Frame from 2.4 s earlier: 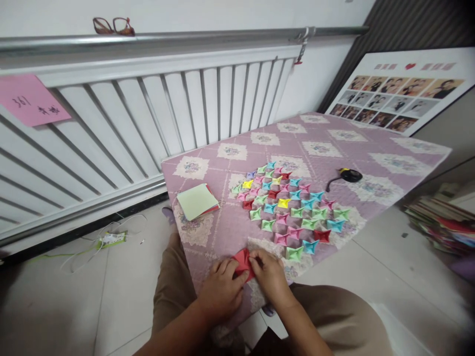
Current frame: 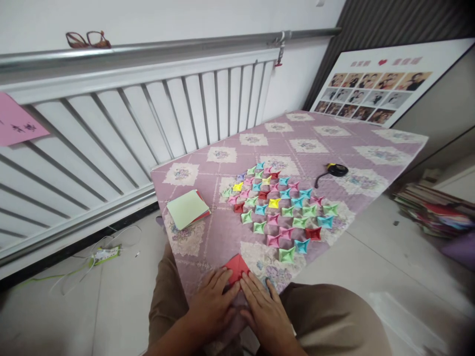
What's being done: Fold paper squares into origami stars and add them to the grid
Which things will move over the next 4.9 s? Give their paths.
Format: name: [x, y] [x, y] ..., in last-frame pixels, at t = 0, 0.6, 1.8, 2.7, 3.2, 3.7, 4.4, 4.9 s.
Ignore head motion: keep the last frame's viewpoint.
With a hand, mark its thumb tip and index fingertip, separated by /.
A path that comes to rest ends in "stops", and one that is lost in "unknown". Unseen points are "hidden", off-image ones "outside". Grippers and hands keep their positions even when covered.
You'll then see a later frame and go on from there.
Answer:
red origami paper: [237, 269] [238, 272] [238, 274] [235, 276] [232, 281] stops
left hand: [234, 309]/[241, 283] [234, 310]/[240, 285] [228, 274]/[227, 265] [225, 274]/[228, 272] [224, 279]/[223, 281] [221, 288]/[224, 289] [220, 283]/[220, 289] [221, 282]/[219, 286]
right hand: [245, 304]/[238, 282] [251, 307]/[245, 285] [248, 276]/[248, 265] [246, 275]/[242, 274] [239, 278]/[239, 286] [243, 288]/[239, 290] [244, 284]/[242, 289] [243, 281]/[245, 290]

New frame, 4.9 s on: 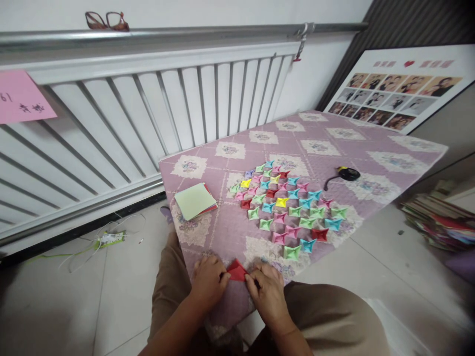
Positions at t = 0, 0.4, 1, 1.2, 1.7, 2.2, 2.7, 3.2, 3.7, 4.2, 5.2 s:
left hand: [227, 273]/[224, 277] [227, 273]/[224, 275] [229, 271]/[224, 272] [231, 271]/[225, 271] [232, 271]/[224, 267] [231, 272]/[224, 267] [227, 272]/[220, 268] [232, 283]/[236, 278] [232, 286]/[238, 277] [232, 295]/[238, 277] [219, 289]/[229, 281]
right hand: [248, 274]/[250, 283] [247, 272]/[250, 282] [247, 271]/[252, 280] [246, 271]/[251, 280] [246, 271]/[251, 279] [245, 273]/[241, 271] [241, 280]/[233, 269] [243, 281]/[233, 265] [244, 284]/[234, 266] [255, 299]/[250, 280] [241, 282]/[236, 274]

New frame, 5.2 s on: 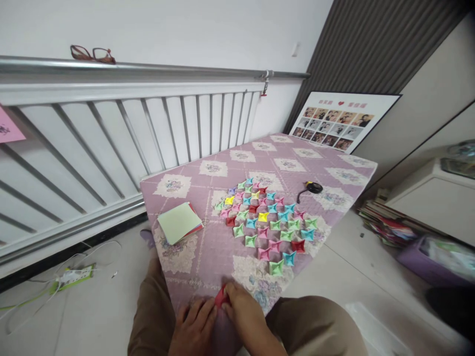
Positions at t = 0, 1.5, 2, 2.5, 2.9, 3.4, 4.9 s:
red origami paper: [220, 297] hidden [226, 295] [229, 296] [225, 298] [224, 297] [231, 294]
right hand: [229, 307]/[224, 299] [227, 289]/[226, 258] [229, 276]/[230, 255] [249, 283]/[243, 269] [234, 319]/[227, 315] [229, 311]/[224, 305] [232, 300]/[225, 300]

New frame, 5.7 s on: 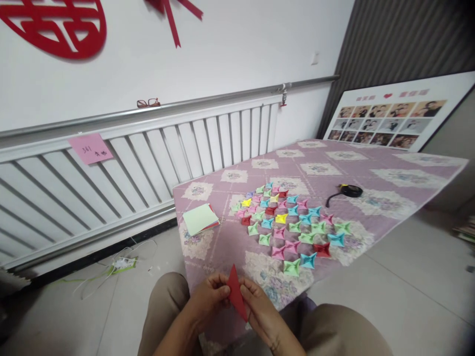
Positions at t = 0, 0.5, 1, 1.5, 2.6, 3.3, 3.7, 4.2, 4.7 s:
red origami paper: [236, 293] [235, 292] [230, 290] [233, 292] [237, 301] [234, 293] [238, 305] stops
left hand: [231, 289]/[229, 286] [230, 287]/[228, 284] [228, 286]/[227, 282] [232, 295]/[231, 275] [231, 294]/[228, 298] [232, 291]/[224, 294] [235, 299]/[227, 300] stops
right hand: [239, 285]/[234, 289] [235, 283]/[239, 285] [238, 287]/[229, 288] [237, 298]/[233, 302] [237, 301]/[233, 304] [239, 293]/[237, 302] [238, 321]/[232, 315] [237, 324]/[229, 312] [236, 329]/[229, 315]

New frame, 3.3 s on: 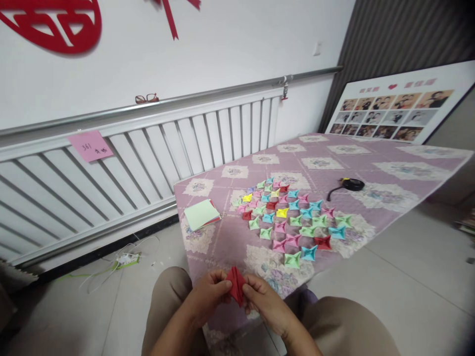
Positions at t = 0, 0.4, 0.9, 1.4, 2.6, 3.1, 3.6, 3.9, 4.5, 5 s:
red origami paper: [236, 285] [240, 295] [239, 295] [239, 296] [235, 287] [233, 280] [232, 277] [238, 287] stops
left hand: [234, 282]/[226, 286] [237, 290]/[229, 292] [236, 290]/[230, 291] [236, 290]/[228, 293] [235, 289]/[225, 286] [232, 282]/[228, 266] [237, 289]/[240, 286] [236, 297]/[245, 288] [237, 298]/[246, 295] [236, 300]/[242, 302]
right hand: [241, 284]/[239, 293] [240, 311]/[234, 305] [239, 314]/[231, 302] [239, 318]/[231, 305] [235, 304]/[228, 289] [238, 281]/[235, 287] [239, 281]/[242, 287] [243, 273]/[245, 283] [245, 269]/[244, 277] [244, 270]/[249, 283]

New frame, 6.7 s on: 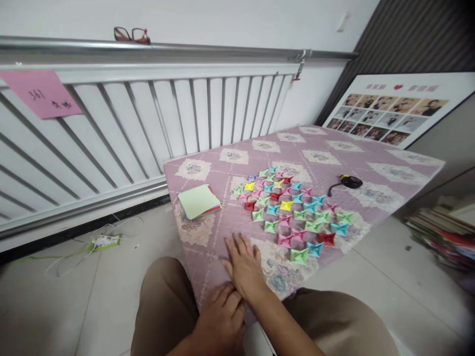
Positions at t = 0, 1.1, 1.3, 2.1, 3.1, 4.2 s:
left hand: [248, 320]/[248, 298] [243, 324]/[249, 299] [240, 323]/[249, 301] [239, 287]/[242, 281] [236, 279]/[240, 273] [233, 279]/[237, 283]
right hand: [226, 257]/[227, 238] [254, 278]/[252, 263] [254, 300]/[245, 288] [256, 288]/[250, 268] [256, 288]/[251, 279] [257, 289]/[254, 291]

